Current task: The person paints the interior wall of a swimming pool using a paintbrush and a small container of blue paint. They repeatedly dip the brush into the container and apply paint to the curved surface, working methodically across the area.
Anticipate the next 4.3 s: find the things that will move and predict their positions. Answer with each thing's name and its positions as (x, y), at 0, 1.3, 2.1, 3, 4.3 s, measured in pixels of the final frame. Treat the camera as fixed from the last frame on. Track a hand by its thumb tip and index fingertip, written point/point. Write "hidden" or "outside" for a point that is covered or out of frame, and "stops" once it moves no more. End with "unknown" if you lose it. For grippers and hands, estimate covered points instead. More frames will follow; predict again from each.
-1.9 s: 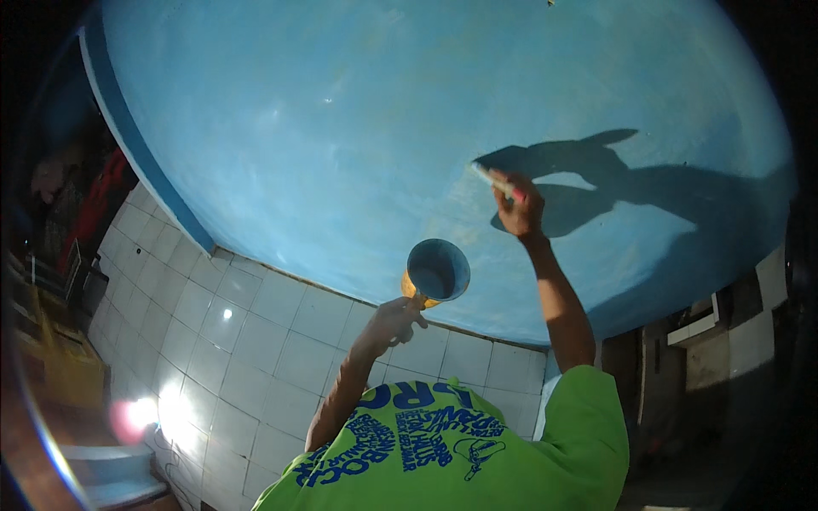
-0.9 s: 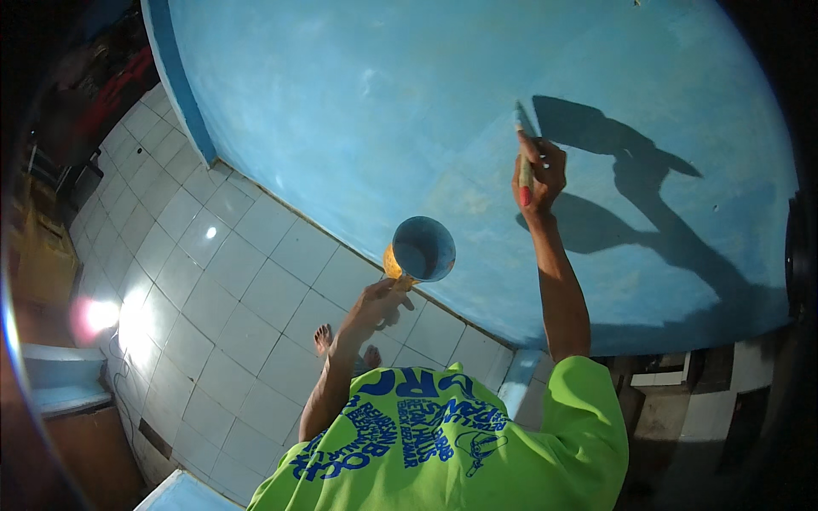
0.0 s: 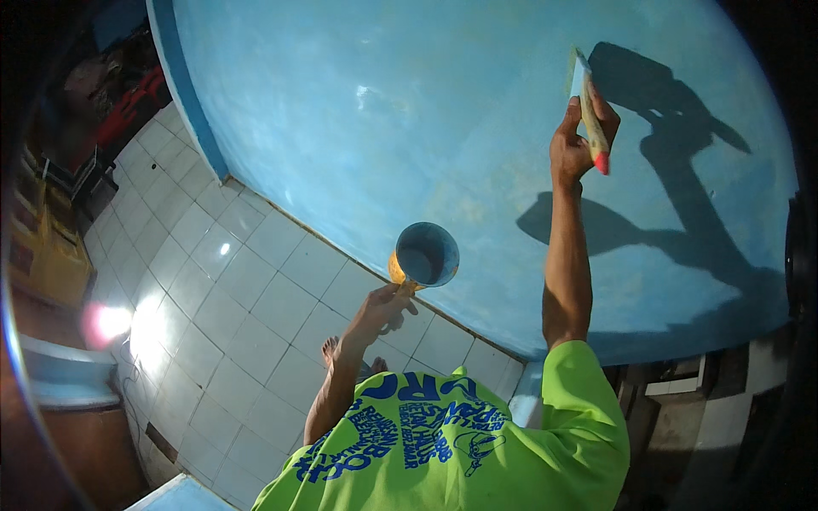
wide wooden paintbrush with red tip: (587, 110) (532, 182) (663, 26) (647, 4) hidden
yellow handled dipper with blue interior: (423, 258) (458, 267) (472, 248) (468, 239) (471, 238)
left hand: (407, 292)/(412, 294) (438, 301)/(434, 307) (442, 289)/(443, 289) (437, 270)/(436, 281) (436, 267)/(437, 281)
right hand: (575, 100)/(589, 89) (541, 174)/(523, 158) (658, 32)/(656, 13) (654, 14)/outside unknown

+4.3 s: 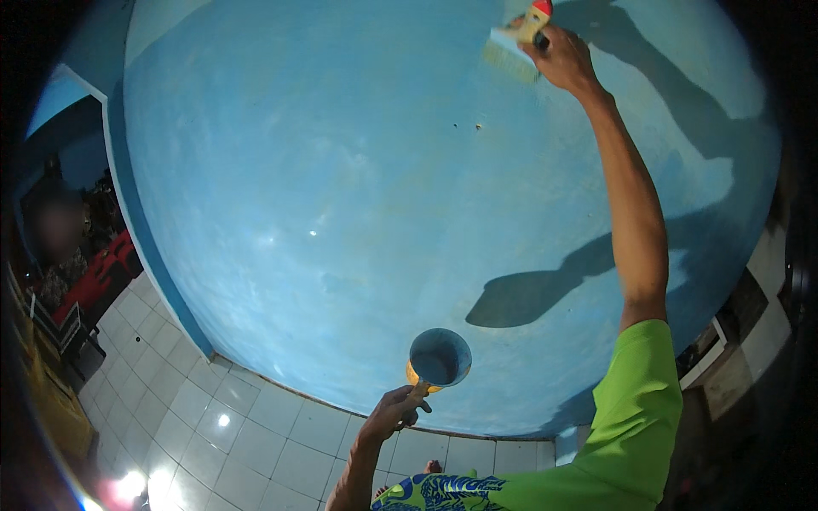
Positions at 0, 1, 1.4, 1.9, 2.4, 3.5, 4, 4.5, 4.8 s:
wide wooden paintbrush with red tip: (525, 33) (510, 246) (452, 320) (427, 332) (427, 337) (440, 318) (480, 292) (497, 287) (558, 141)
yellow handled dipper with blue interior: (437, 360) (433, 340) (428, 345) (426, 344) (425, 346) (428, 325) (434, 318) (441, 317) (469, 246)
left hand: (419, 389)/(425, 399) (416, 393)/(421, 385) (414, 402)/(417, 390) (420, 403)/(420, 388) (416, 406)/(419, 392) (417, 384)/(421, 375) (424, 376)/(427, 367) (427, 364)/(430, 363) (434, 293)/(446, 297)
right hand: (520, 44)/(525, 34) (505, 259)/(502, 230) (449, 332)/(444, 312) (429, 343)/(428, 331) (432, 348)/(423, 335) (434, 337)/(430, 315) (475, 296)/(477, 280) (508, 290)/(501, 281) (548, 160)/(548, 146)

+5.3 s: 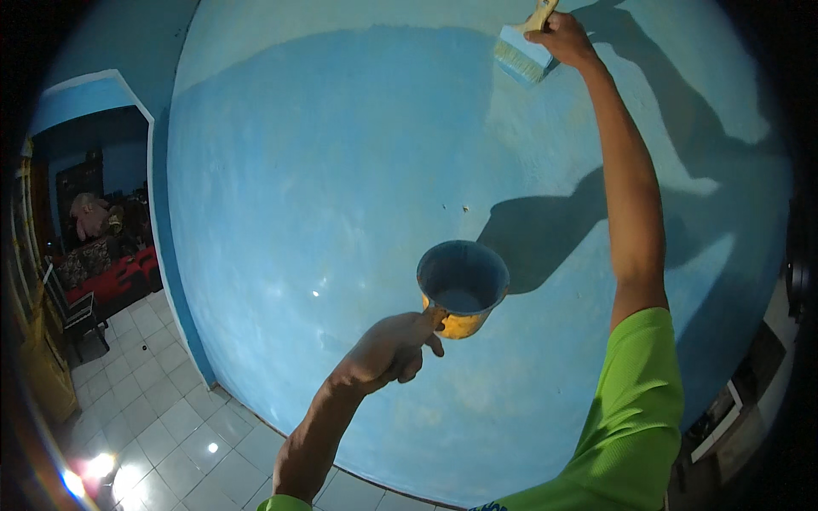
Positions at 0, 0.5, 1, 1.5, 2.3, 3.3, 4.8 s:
wide wooden paintbrush with red tip: (534, 31) (500, 80) (510, 36) (481, 146) (491, 103) (519, 106) (476, 182)
yellow handled dipper with blue interior: (461, 287) (450, 299) (445, 301) (450, 302) (453, 298) (457, 301) (454, 313)
left hand: (424, 305)/(433, 343) (411, 338)/(425, 338) (414, 327)/(427, 340) (418, 323)/(433, 339) (419, 327)/(432, 339) (422, 320)/(435, 345) (425, 339)/(435, 351)
right hand: (528, 34)/(532, 25) (505, 88)/(504, 78) (518, 43)/(521, 34) (493, 147)/(491, 139) (505, 107)/(486, 97) (513, 110)/(519, 105) (484, 177)/(478, 166)

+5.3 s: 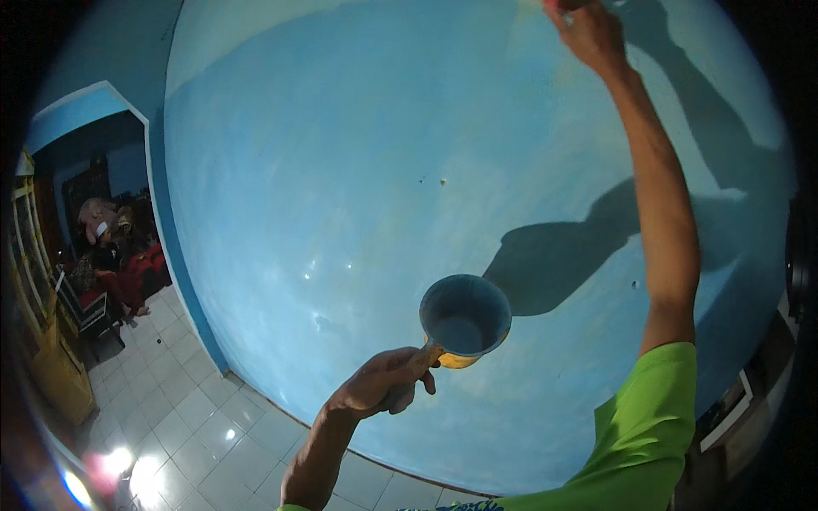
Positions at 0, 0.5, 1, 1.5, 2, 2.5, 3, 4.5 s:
wide wooden paintbrush with red tip: (551, 5) outside outside (563, 82) (504, 182) (431, 287) (432, 242) (385, 380)
yellow handled dipper with blue interior: (464, 321) (466, 318) (465, 318) (468, 319) (468, 327) (444, 370) (404, 373) (392, 387)
left hand: (420, 356)/(434, 366) (421, 355)/(437, 362) (422, 358)/(436, 362) (422, 360)/(437, 364) (425, 367)/(439, 367) (407, 406)/(418, 410) (377, 416)/(390, 418) (370, 443)/(378, 428)
right hand: (549, 18)/(557, 7) outside (549, 4)/outside (551, 91)/(555, 84) (508, 187)/(502, 172) (440, 272)/(429, 262) (445, 233)/(427, 223) (397, 390)/(387, 380)

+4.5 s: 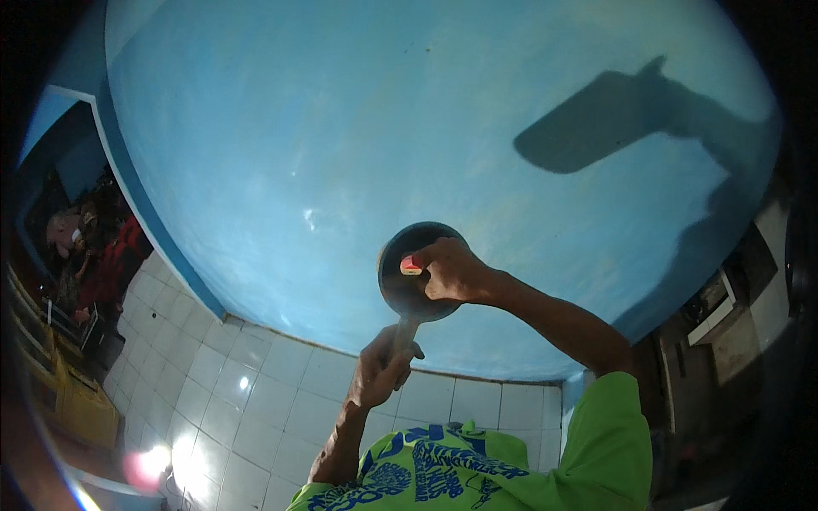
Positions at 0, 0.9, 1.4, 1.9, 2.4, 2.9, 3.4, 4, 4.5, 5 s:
wide wooden paintbrush with red tip: (412, 268) outside outside outside outside outside outside (602, 14) outside outside
yellow handled dipper with blue interior: (423, 273) (585, 98) (583, 130) (556, 227) (510, 258) (510, 285) (503, 289) (509, 292) (513, 297) (516, 295)
left hand: (412, 345)/(414, 327) (541, 92)/(551, 109) (531, 138)/(541, 152) (509, 267)/(518, 273) (471, 303)/(486, 301) (480, 323)/(489, 325) (475, 330)/(486, 329) (481, 327)/(490, 331) (486, 332)/(494, 333) (488, 327)/(496, 331)
right hand: (427, 278)/(414, 268) (584, 0)/outside outside outside outside outside outside (599, 19)/(590, 7) outside outside

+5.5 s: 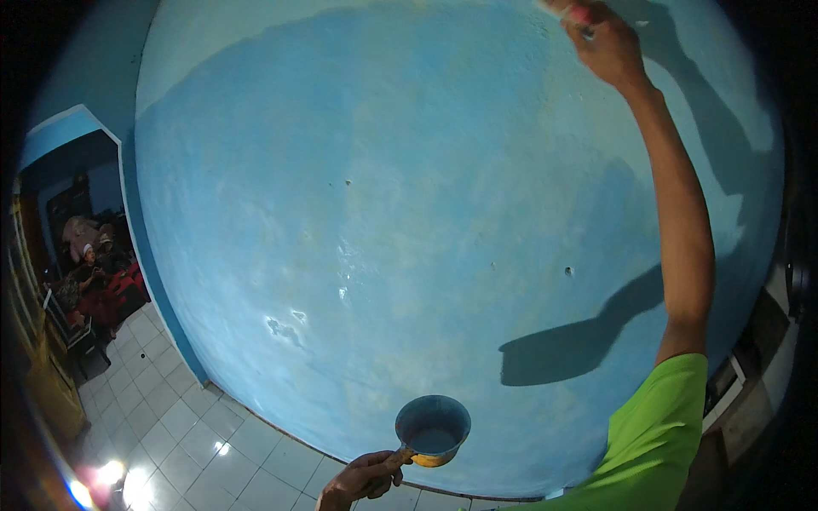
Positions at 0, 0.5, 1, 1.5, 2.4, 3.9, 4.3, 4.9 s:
wide wooden paintbrush with red tip: (565, 9) (575, 70) (468, 278) (445, 317) (592, 60) (533, 382) (466, 433) (475, 445)
yellow handled dipper with blue interior: (432, 429) (446, 429) (450, 437) (452, 440) (473, 427) (475, 421) (463, 447) (472, 430)
left hand: (391, 460)/(407, 461) (404, 458)/(419, 461) (411, 464)/(425, 466) (412, 469)/(425, 470) (435, 460)/(446, 459) (444, 495)/(442, 468) outside/(435, 493) outside/(452, 486)
right hand: (563, 37)/(561, 27) (565, 78)/(562, 68) (479, 268)/(474, 259) (450, 304)/(439, 298) (582, 70)/(578, 62) (535, 392)/(528, 371) (465, 451)/(459, 434) (493, 451)/(489, 446)

